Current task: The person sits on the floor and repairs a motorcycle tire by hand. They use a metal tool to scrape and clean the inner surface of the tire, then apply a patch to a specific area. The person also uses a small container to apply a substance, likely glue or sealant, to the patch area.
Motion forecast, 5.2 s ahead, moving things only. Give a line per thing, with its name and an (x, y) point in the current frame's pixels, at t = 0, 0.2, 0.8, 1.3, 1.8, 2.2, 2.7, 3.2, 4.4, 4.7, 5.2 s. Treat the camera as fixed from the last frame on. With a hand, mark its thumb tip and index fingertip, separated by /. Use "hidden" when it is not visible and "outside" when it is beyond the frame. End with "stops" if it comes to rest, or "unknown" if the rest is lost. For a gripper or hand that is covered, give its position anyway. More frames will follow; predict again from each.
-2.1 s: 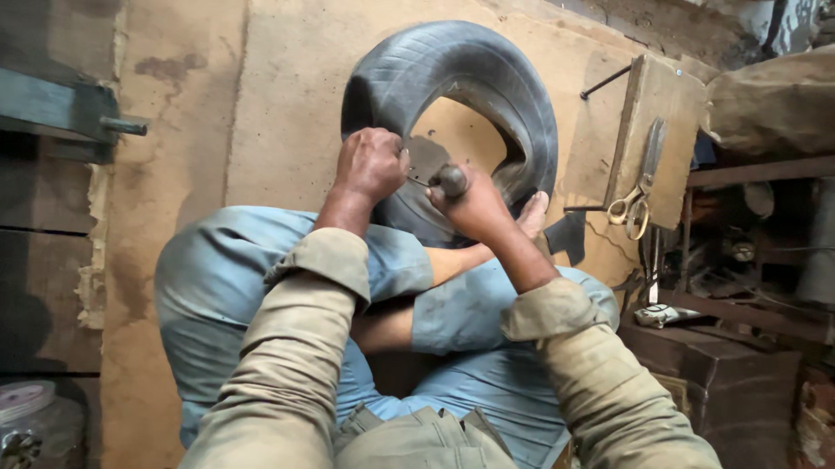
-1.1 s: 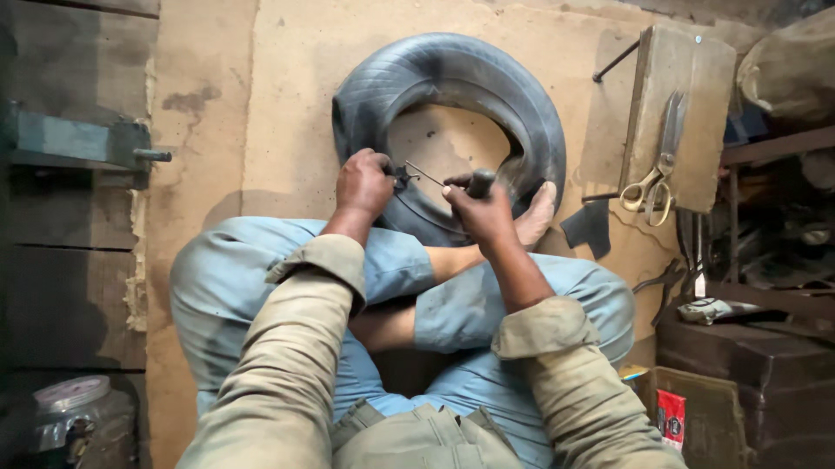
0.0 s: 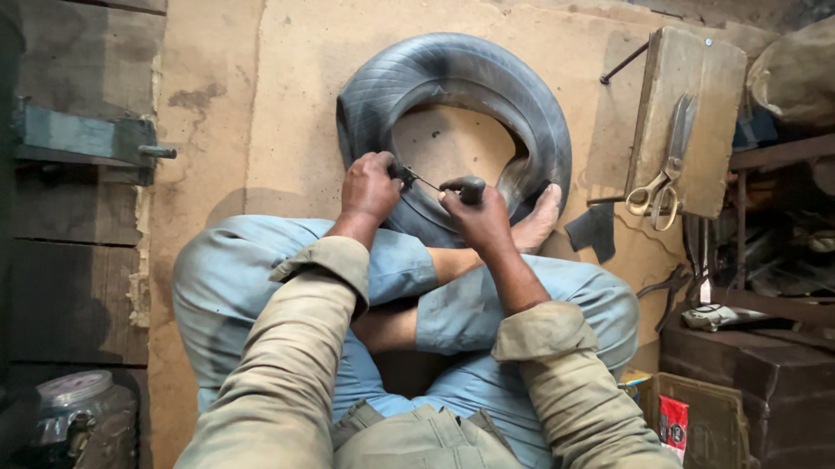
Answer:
black rubber tire tube: (451, 69) (450, 68) (449, 66) (449, 68) (451, 67) (449, 65) (454, 61) (451, 54) (434, 58) (426, 61) (425, 56)
T-handled metal tire repair tool: (462, 190) (459, 191) (462, 194) (462, 193) (458, 190) (453, 189) (445, 193) (465, 184) (458, 195) (447, 201) (445, 199)
left hand: (398, 181)/(393, 165) (395, 181)/(397, 175) (391, 174)/(393, 171) (398, 175)/(387, 189) (402, 178)/(405, 191) (398, 154)/(374, 160) (403, 150)/(388, 156) (409, 152)/(392, 160) (395, 147)/(377, 147) (400, 152)/(378, 147) (391, 158)/(382, 149)
right hand: (444, 196)/(444, 187) (442, 198)/(441, 191) (444, 202)/(444, 194) (444, 199)/(444, 191) (441, 198)/(441, 192) (440, 197)/(439, 190) (428, 199)/(434, 190) (431, 187)/(431, 190) (430, 192)/(434, 199) (424, 202)/(425, 199) (420, 202)/(423, 197)

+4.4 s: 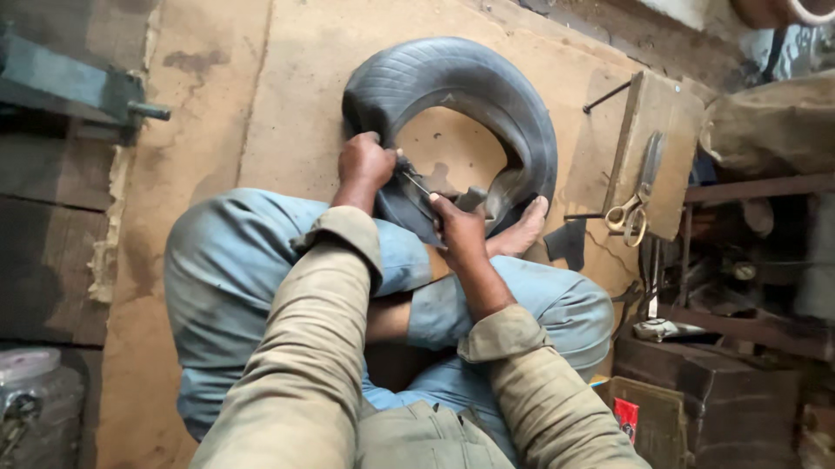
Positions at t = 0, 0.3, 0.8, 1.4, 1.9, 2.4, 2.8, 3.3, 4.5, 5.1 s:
black rubber tire tube: (449, 72) (440, 73) (440, 67) (442, 69) (441, 71) (462, 65) (473, 76) (461, 75) stops
T-handled metal tire repair tool: (463, 203) (450, 209) (448, 207) (441, 214) (449, 220) (449, 214) (449, 211) (432, 206) (450, 217) (451, 215)
right hand: (436, 198)/(439, 205) (428, 207)/(428, 204) (424, 207)/(426, 202) (425, 211)/(432, 201) (429, 216)/(435, 207) (433, 210)/(436, 204) (433, 211)/(440, 202) (415, 206)/(420, 199) (432, 216)/(436, 209) (432, 215)/(436, 209)

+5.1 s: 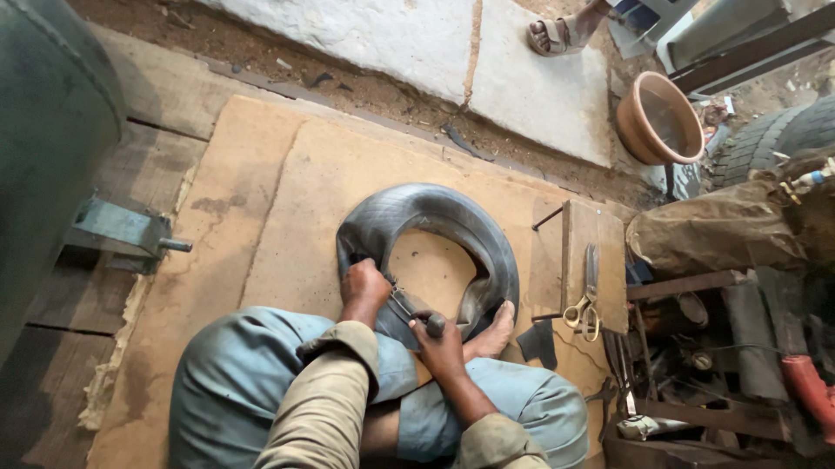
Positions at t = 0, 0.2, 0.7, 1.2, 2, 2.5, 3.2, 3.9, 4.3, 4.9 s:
T-handled metal tire repair tool: (429, 322) (431, 318) (435, 312) (442, 310) (430, 309) (442, 317) (433, 312) (429, 299) (467, 297) (437, 266)
left hand: (379, 279)/(374, 272) (380, 278)/(375, 271) (370, 280)/(369, 269) (378, 284)/(373, 272) (387, 282)/(371, 272) (377, 276)/(367, 272) (375, 276)/(370, 265) (382, 278)/(378, 271) (380, 272)/(372, 269) (385, 261)/(373, 257)
right hand: (412, 322)/(415, 317) (414, 319)/(415, 317) (415, 312)/(414, 310) (418, 307)/(417, 312) (410, 310)/(409, 307) (424, 320)/(423, 315) (415, 315)/(414, 311) (405, 300)/(404, 301) (453, 307)/(455, 292) (400, 296)/(393, 284)

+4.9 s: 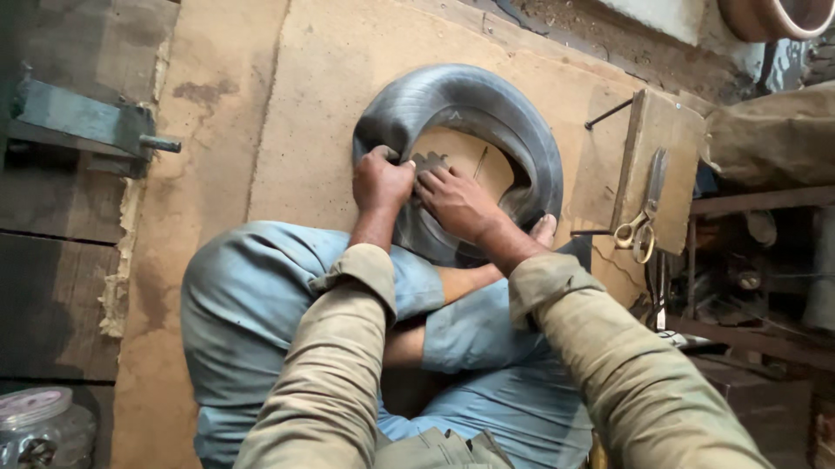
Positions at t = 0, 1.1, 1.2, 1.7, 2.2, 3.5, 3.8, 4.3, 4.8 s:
T-handled metal tire repair tool: (478, 167) (478, 167) (478, 167) (478, 188) (479, 223) (440, 229) (423, 244) (428, 251) (478, 251)
left hand: (411, 161)/(396, 155) (410, 161)/(403, 160) (408, 163)/(398, 160) (400, 182)/(390, 172) (414, 162)/(393, 148) (402, 146)/(391, 152) (405, 149)/(392, 155) (405, 148)/(392, 155) (411, 159)/(386, 158)
right hand: (427, 204)/(420, 189) (419, 189)/(421, 206) (440, 185)/(440, 199) (472, 206)/(485, 187) (458, 232)/(460, 221) (431, 238)/(440, 221) (423, 252)/(431, 225) (426, 260)/(435, 232) (459, 253)/(465, 238)

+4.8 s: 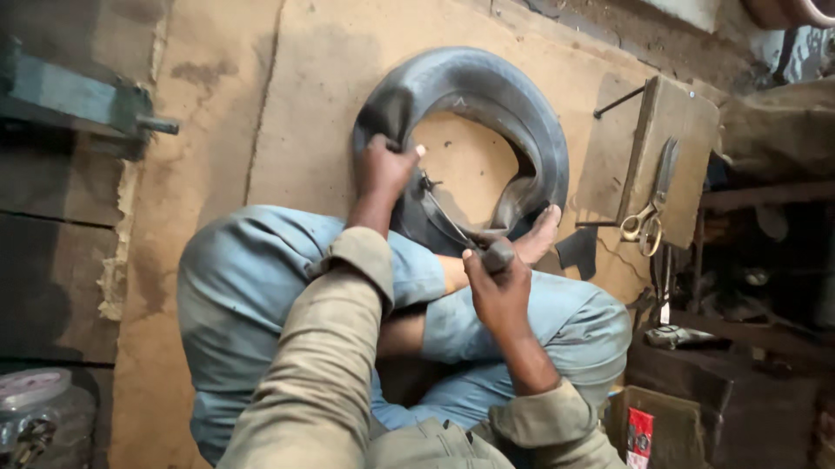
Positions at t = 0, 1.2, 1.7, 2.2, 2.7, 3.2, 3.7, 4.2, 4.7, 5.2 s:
black rubber tire tube: (461, 79) (461, 89) (469, 82) (471, 97) (477, 95) (482, 95) (476, 94) (477, 96) (486, 90) (493, 86)
T-handled metal tire repair tool: (491, 254) (475, 219) (457, 238) (461, 232) (466, 246) (464, 238) (460, 241) (458, 238) (456, 238) (466, 226)
left hand: (422, 151)/(396, 149) (411, 160)/(399, 153) (411, 139)/(402, 149) (412, 172)/(393, 159) (394, 181)/(390, 171) (398, 185)/(392, 170) (393, 179)/(390, 164) (412, 162)/(403, 157) (421, 165)/(416, 164) (425, 168)/(421, 166)
right hand: (469, 253)/(475, 237) (456, 231)/(458, 221) (437, 238)/(441, 223) (439, 233)/(443, 222) (449, 243)/(454, 230) (448, 237)/(451, 224) (445, 240)/(448, 226) (441, 239)/(444, 224) (438, 239)/(440, 226) (438, 224)/(439, 218)

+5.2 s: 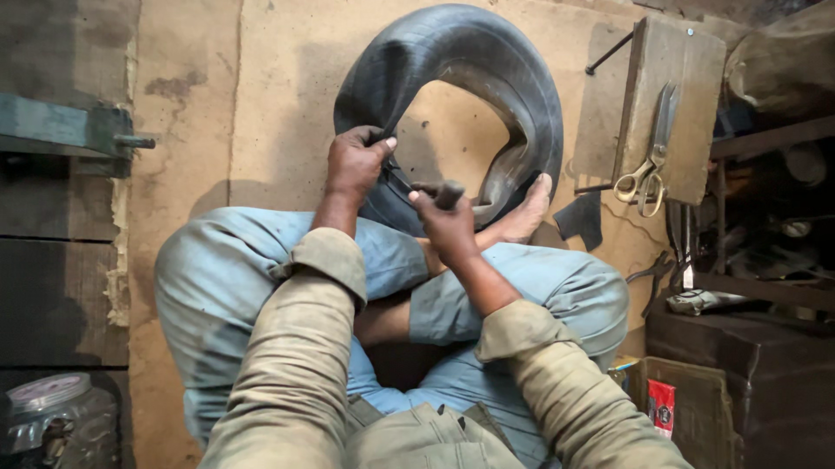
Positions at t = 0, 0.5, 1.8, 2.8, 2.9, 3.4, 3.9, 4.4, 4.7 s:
black rubber tire tube: (449, 43) (452, 34) (422, 48) (419, 50) (419, 47) (424, 48) stops
T-handled metal tire repair tool: (440, 194) (409, 213) (444, 204) (447, 211) (444, 209) (450, 210) (447, 207) (440, 202) (450, 191)
left hand: (391, 140)/(389, 139) (399, 139)/(392, 139) (388, 140)/(372, 129) (387, 138)/(372, 132) (386, 136)/(372, 128) (388, 138)/(371, 127) (390, 141)/(375, 130) stops
right hand: (412, 196)/(414, 189) (402, 208)/(407, 191) (420, 206)/(421, 198) (419, 207)/(421, 200) (419, 209)/(420, 203) (424, 208)/(425, 199) (420, 206)/(420, 202) (412, 198)/(414, 196) (417, 191)/(421, 197)

